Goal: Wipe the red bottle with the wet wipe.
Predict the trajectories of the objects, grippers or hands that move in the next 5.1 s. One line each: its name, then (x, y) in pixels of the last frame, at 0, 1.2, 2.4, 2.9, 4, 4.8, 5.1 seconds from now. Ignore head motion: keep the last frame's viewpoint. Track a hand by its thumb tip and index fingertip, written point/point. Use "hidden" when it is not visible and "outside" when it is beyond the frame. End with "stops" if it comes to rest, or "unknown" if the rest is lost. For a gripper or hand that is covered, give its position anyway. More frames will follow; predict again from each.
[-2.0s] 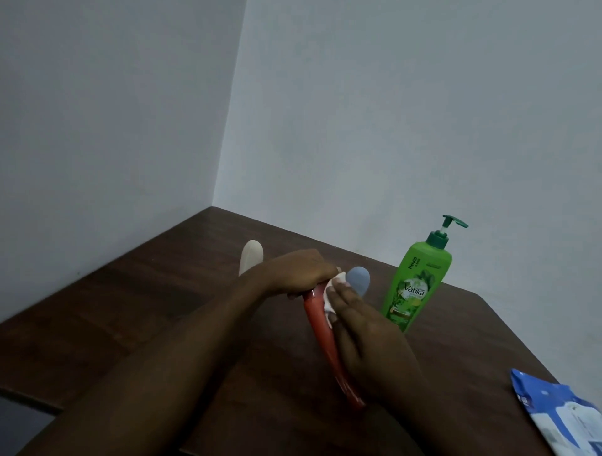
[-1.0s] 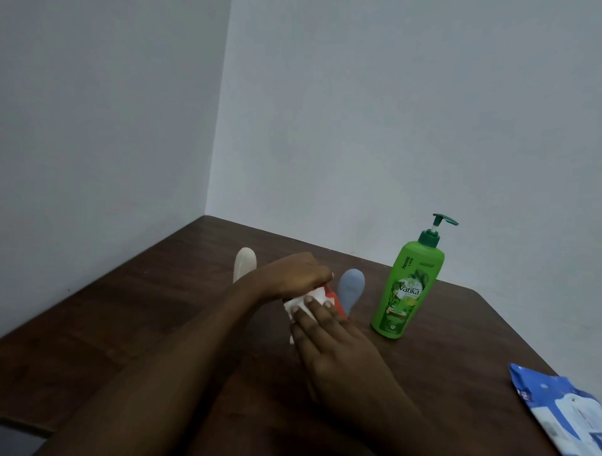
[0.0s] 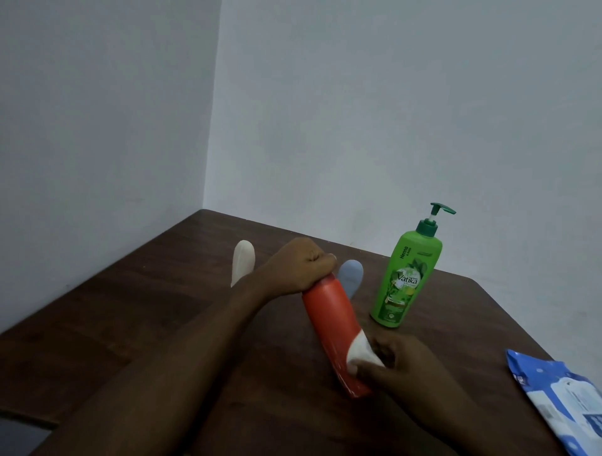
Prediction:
red bottle: (336, 327) (343, 320) (329, 332) (334, 333) (332, 325) (330, 307) (330, 312)
white wet wipe: (361, 354) (367, 370) (352, 357) (341, 315) (356, 390) (344, 342) (345, 356)
left hand: (332, 257)/(304, 271) (345, 254)/(349, 274) (337, 236)/(319, 266) (331, 235)/(311, 263) (329, 237)/(311, 267) (332, 231)/(327, 263) (332, 235)/(333, 255)
right hand: (350, 366)/(349, 350) (343, 355)/(347, 342) (348, 364)/(341, 323) (347, 304)/(332, 280) (345, 374)/(354, 374) (326, 330)/(336, 291) (330, 339)/(346, 292)

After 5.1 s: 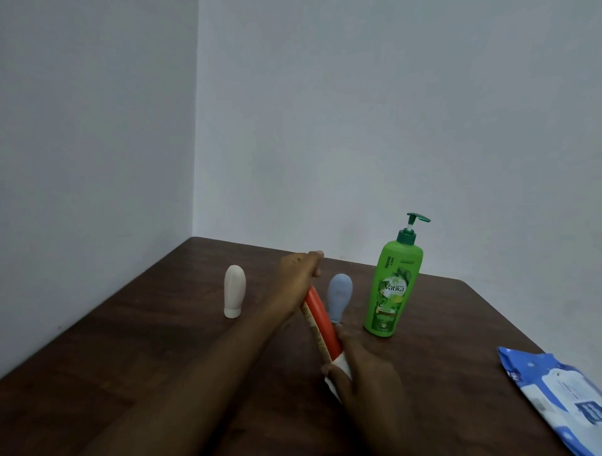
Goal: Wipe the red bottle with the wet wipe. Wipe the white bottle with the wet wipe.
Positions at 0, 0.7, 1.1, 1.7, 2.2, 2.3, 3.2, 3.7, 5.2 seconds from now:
red bottle: (322, 329) (317, 333) (310, 317) (322, 336) (312, 305) (306, 298) (306, 322) (305, 289) (307, 280)
white wet wipe: (339, 371) (351, 291) (321, 333) (346, 316) (324, 322) (317, 316) (360, 363) (319, 308) (318, 324)
left hand: (317, 253)/(320, 273) (312, 245)/(316, 256) (310, 244)/(314, 260) (314, 244)/(310, 254) (308, 238)/(322, 271) (300, 235)/(316, 267) (263, 219)/(277, 252) (262, 211)/(290, 224) (227, 192)/(227, 186)
right hand: (322, 356)/(335, 308) (355, 278)/(345, 264) (325, 391)/(304, 347) (349, 294)/(346, 286) (311, 321)/(317, 287) (303, 316)/(313, 273) (364, 357)/(352, 367) (304, 308)/(310, 299) (318, 302)/(315, 315)

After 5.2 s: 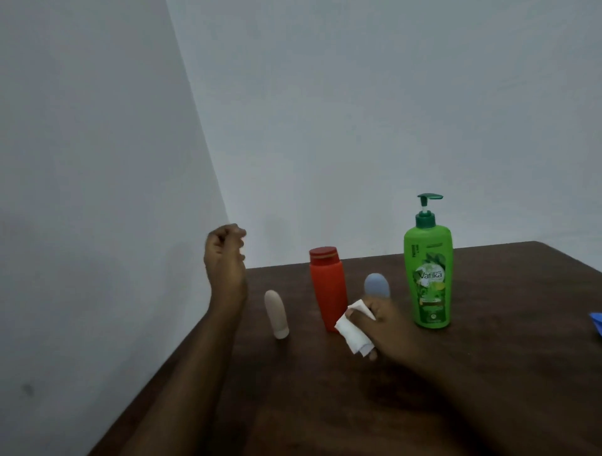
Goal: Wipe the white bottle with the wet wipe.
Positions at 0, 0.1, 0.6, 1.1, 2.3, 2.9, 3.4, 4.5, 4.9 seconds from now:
small white bottle: (277, 314) (277, 314) (278, 313) (313, 280) (359, 265) (356, 264) (371, 276) (362, 286) (371, 264)
white wet wipe: (355, 330) (353, 333) (351, 334) (376, 277) (378, 249) (377, 250) (389, 260) (396, 260) (408, 263)
left hand: (238, 230)/(238, 225) (261, 269)/(242, 251) (295, 332)/(255, 285) (315, 315)/(304, 278) (350, 290)/(338, 274) (349, 290)/(336, 275) (352, 297)/(349, 289) (360, 299)/(356, 291) (363, 299)/(345, 289)
right hand: (349, 308)/(349, 321) (346, 314)/(348, 325) (344, 317)/(348, 328) (380, 271)/(368, 267) (386, 271)/(377, 244) (386, 273)/(378, 243) (397, 268)/(385, 253) (369, 286)/(365, 288) (411, 241)/(408, 243)

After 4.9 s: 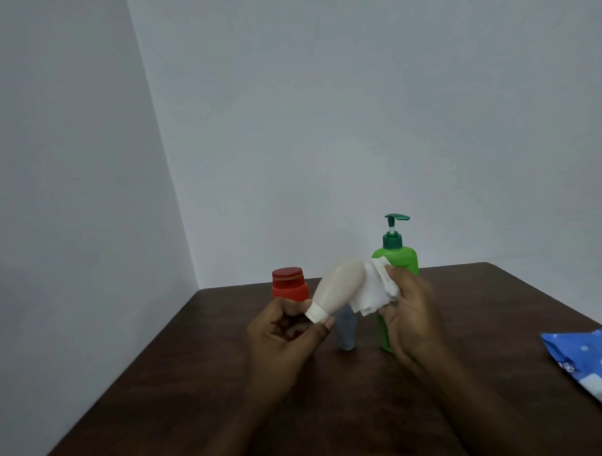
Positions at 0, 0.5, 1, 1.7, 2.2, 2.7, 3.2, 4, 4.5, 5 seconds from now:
small white bottle: (337, 289) (322, 281) (333, 287) (340, 294) (333, 289) (317, 281) (339, 292) (326, 279) (327, 298) (332, 297)
white wet wipe: (374, 287) (333, 296) (341, 300) (357, 299) (347, 308) (332, 325) (371, 275) (309, 296) (324, 280) (355, 274)
left hand: (328, 327)/(308, 317) (322, 321)/(307, 309) (329, 332)/(306, 326) (334, 335)/(309, 326) (328, 326)/(304, 322) (315, 316)/(300, 305) (325, 330)/(304, 322) (312, 309)/(326, 311) (317, 314)/(336, 322) (319, 315)/(334, 321)
right hand: (377, 264)/(374, 265) (328, 300)/(314, 306) (332, 297)/(319, 297) (366, 270)/(353, 272) (350, 284)/(345, 276) (324, 316)/(318, 296) (372, 268)/(376, 256) (334, 320)/(308, 308) (348, 311)/(325, 292) (367, 289)/(355, 266)

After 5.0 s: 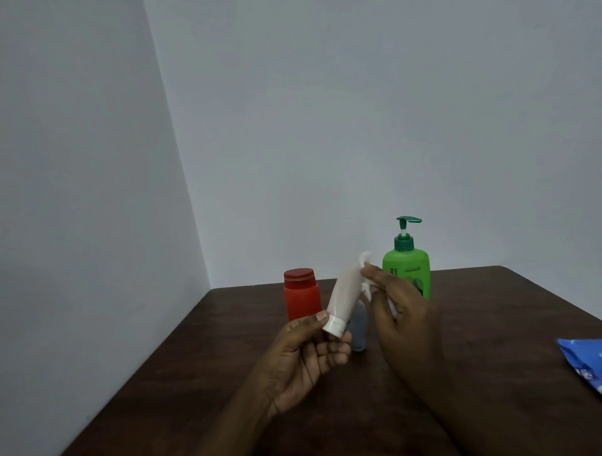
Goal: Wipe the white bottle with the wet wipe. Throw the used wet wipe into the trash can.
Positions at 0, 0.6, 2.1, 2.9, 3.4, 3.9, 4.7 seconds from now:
small white bottle: (344, 298) (217, 257) (259, 338) stops
white wet wipe: (367, 275) (341, 339) (408, 362) (485, 317) (531, 316) outside outside
left hand: (331, 315)/(346, 321) (241, 277)/(240, 266) (251, 300)/(221, 286) (457, 315)/(460, 308) (508, 324)/(467, 282) outside outside
right hand: (378, 290)/(367, 268) (359, 318)/(346, 329) (399, 343)/(379, 340) (477, 316)/(476, 309) (551, 320)/(544, 305) outside outside

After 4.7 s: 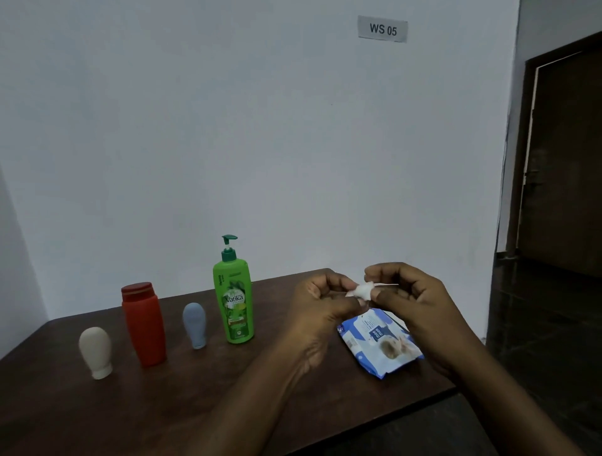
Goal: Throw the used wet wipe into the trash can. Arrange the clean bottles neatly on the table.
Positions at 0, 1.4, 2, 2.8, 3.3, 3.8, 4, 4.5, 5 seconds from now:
small white bottle: (96, 353) (96, 353) (96, 353) (96, 353) (96, 353) (94, 349) (94, 349) (84, 351) (82, 351)
white wet wipe: (365, 291) outside outside hidden hidden hidden hidden hidden hidden
left hand: (364, 310)/(357, 293) outside outside unknown
right hand: (376, 291)/(369, 277) outside outside unknown

